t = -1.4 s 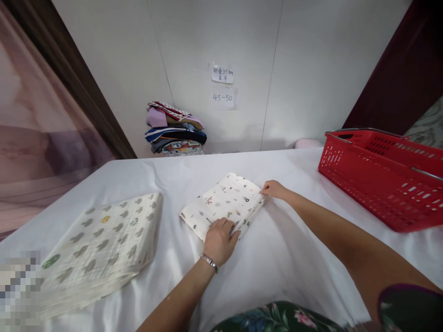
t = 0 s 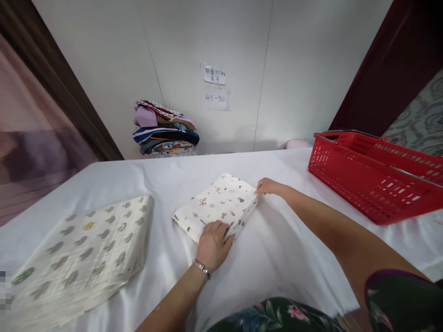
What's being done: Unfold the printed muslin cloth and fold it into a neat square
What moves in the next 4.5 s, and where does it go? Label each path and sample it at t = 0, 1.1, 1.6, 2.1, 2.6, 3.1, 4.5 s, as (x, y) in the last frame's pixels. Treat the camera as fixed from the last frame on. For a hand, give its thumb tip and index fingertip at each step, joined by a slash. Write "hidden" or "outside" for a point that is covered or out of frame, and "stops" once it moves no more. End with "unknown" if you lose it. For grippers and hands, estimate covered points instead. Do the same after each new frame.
white muslin cloth with small colorful prints: (217, 207) (218, 209) (218, 209) (213, 211) (219, 211) (224, 215) (258, 227)
right hand: (257, 193)/(258, 193) (255, 194)/(258, 194) (257, 192)/(260, 193) (239, 201)/(235, 191) (240, 209)/(235, 201) (256, 215)/(244, 205) (271, 174)/(269, 158)

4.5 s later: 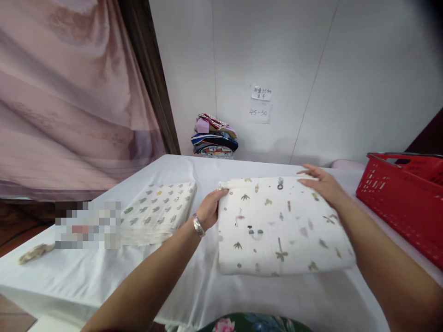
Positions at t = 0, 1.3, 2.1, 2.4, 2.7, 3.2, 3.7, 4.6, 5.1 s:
white muslin cloth with small colorful prints: (278, 226) (257, 231) (256, 230) (256, 231) (257, 230) (257, 228) (260, 227) (260, 230) (256, 232)
left hand: (230, 191)/(234, 192) (230, 197)/(224, 199) stops
right hand: (301, 182)/(301, 167) (290, 209)/(295, 217) (292, 219)/(299, 226) (295, 218)/(302, 226) (297, 227)/(307, 234) (306, 233)/(314, 245) (305, 231)/(307, 239) (282, 194)/(283, 197) (261, 206)/(260, 194)

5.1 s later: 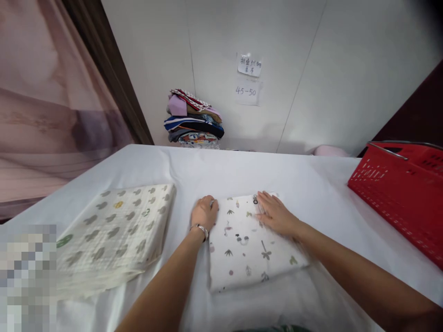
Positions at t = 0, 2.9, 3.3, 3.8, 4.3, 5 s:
white muslin cloth with small colorful prints: (253, 240) (251, 214) (251, 214) (251, 214) (268, 226) (273, 227)
cream folded cloth with gray motifs: (114, 232) (118, 228) (108, 157) (150, 182) (144, 179) (144, 179)
left hand: (214, 202)/(216, 204) (155, 216)/(153, 203) (90, 158)/(84, 144) (184, 188)/(179, 178) (237, 199)/(232, 200) (244, 223)/(237, 231)

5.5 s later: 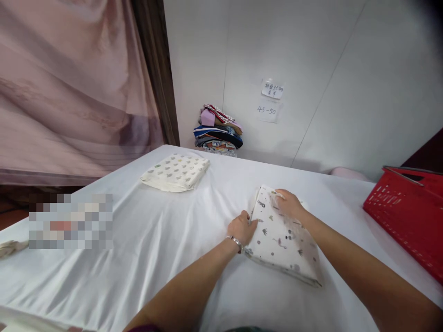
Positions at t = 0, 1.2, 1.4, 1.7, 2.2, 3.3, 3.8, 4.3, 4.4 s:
left hand: (256, 220)/(249, 221) (254, 223)/(251, 231) stops
right hand: (278, 197)/(274, 191) (258, 188)/(255, 186) (258, 189)/(256, 187) (260, 184)/(258, 183) (256, 190)/(256, 190) (259, 187)/(259, 188) (257, 190)/(256, 190) stops

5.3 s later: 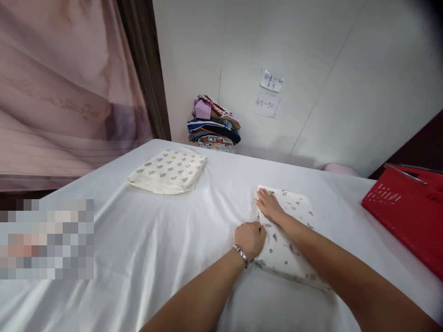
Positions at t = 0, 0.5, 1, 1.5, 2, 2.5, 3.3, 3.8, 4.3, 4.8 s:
white muslin cloth with small colorful prints: (288, 236) (291, 233) (295, 233) (299, 228) (303, 226) (304, 226) (293, 231) (290, 232) (281, 251) (264, 228)
left hand: (262, 227)/(259, 232) (261, 227)/(259, 234) (270, 234)/(266, 241) (278, 247)/(276, 249) (259, 210)/(257, 212) (269, 193)/(265, 197) (252, 204)/(246, 198) (250, 208)/(239, 192) (254, 178)/(250, 181) unknown
right hand: (256, 200)/(255, 194) (285, 231)/(280, 215) (316, 230)/(320, 214) (288, 235)/(286, 217) (282, 267)/(283, 238) (296, 273)/(280, 250) (298, 291)/(287, 273) (335, 294)/(314, 275) (334, 223)/(321, 210) (299, 205)/(293, 200)

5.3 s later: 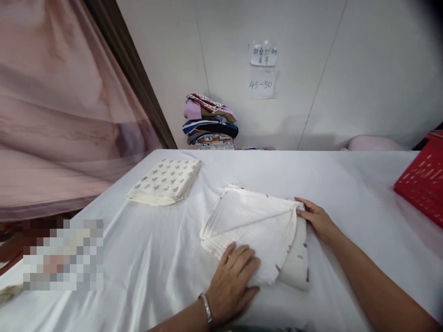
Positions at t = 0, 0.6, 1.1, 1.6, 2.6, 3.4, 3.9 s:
white muslin cloth with small colorful prints: (258, 232) (260, 234) (262, 235) (262, 234) (258, 233) (259, 233) (277, 147)
left hand: (255, 291)/(261, 265) (229, 188)/(226, 193) (229, 195)/(225, 193) (232, 188)/(225, 194) (233, 190)/(238, 181) (229, 191)/(237, 188) (209, 149)/(218, 142)
right hand: (296, 210)/(294, 198) (295, 210)/(294, 198) (294, 210)/(293, 198) (294, 210)/(293, 198) (292, 206)/(294, 196) (298, 207)/(297, 188) (328, 159)/(328, 129)

